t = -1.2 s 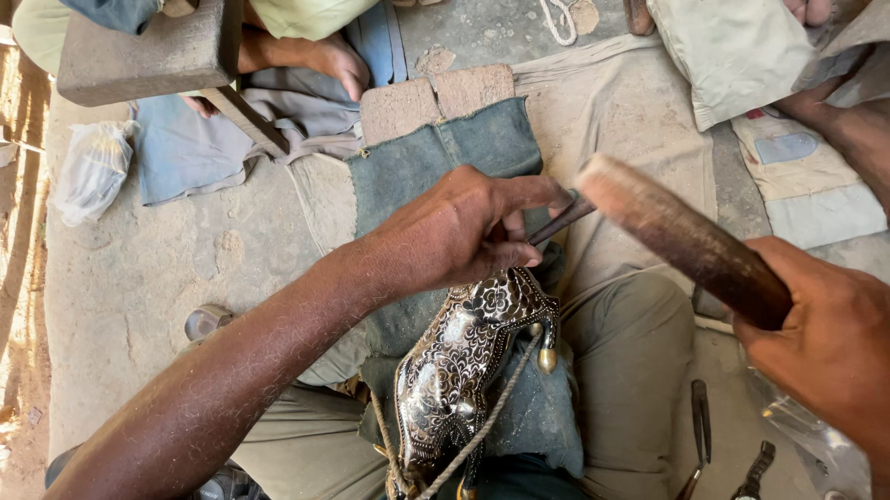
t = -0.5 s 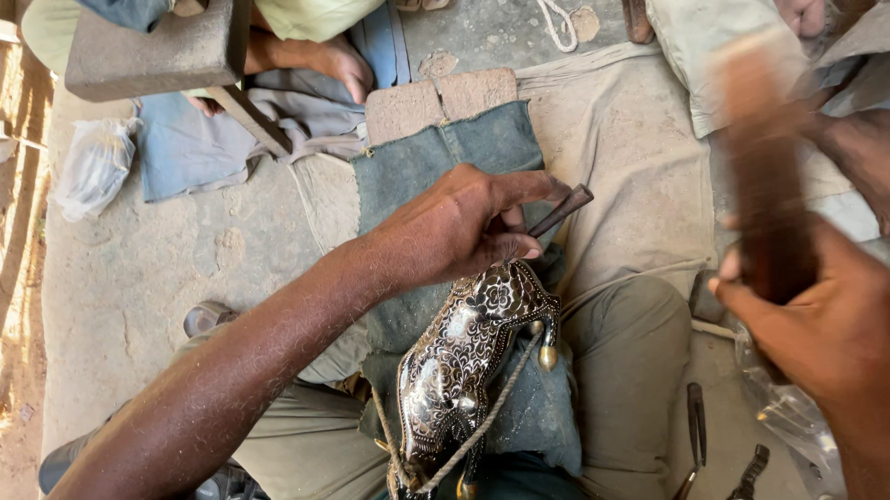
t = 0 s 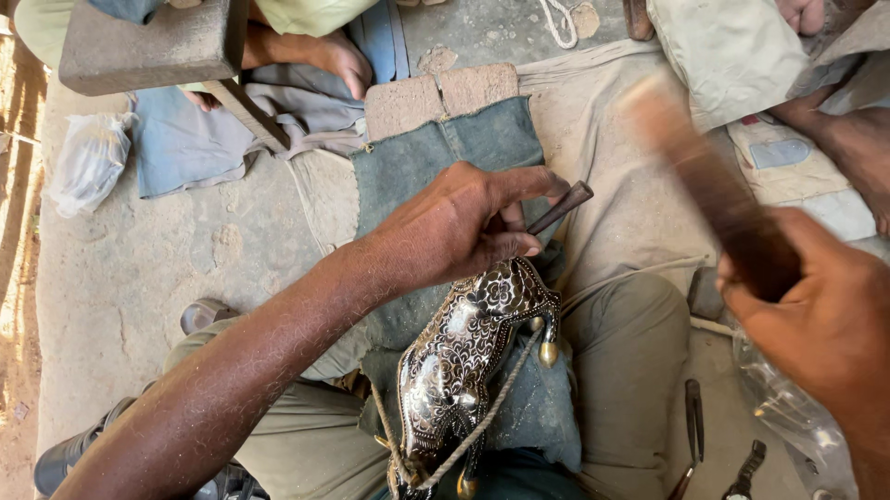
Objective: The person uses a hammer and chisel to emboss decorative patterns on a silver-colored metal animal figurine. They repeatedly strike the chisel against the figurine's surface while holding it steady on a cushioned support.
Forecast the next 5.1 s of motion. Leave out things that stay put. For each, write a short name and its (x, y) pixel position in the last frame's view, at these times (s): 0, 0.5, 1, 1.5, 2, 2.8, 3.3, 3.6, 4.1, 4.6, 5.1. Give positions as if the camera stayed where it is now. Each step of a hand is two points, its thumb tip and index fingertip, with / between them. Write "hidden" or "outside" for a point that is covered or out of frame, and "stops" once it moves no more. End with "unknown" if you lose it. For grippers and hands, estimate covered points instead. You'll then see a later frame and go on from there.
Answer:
dark wooden mallet stick: (720, 201) (773, 192) (818, 215) (793, 277) (756, 312) (820, 287) (789, 224) (678, 216) (645, 213) (654, 172) (720, 186)
small metal chisel: (553, 212) (558, 214) (557, 220) (578, 242) (550, 172) (555, 209) (528, 218) (523, 218) (521, 218) (528, 219) (533, 221)
left hand: (538, 251)/(560, 189) (544, 252)/(569, 192) (542, 259)/(559, 203) (563, 267)/(584, 238) (541, 213)/(545, 169) (551, 240)/(569, 192) (526, 247)/(521, 214) (522, 245)/(525, 207) (524, 248)/(525, 209) (529, 251)/(537, 202) (523, 254)/(534, 205)
right hand: (725, 284)/(733, 234) (725, 283)/(736, 232) (737, 284)/(771, 239) (689, 333)/(703, 295) (667, 345)/(696, 313) (730, 309)/(782, 257) (707, 314)/(744, 271) (689, 298)/(724, 255) (691, 282)/(711, 248) (668, 268)/(689, 242) (671, 285)/(691, 244)

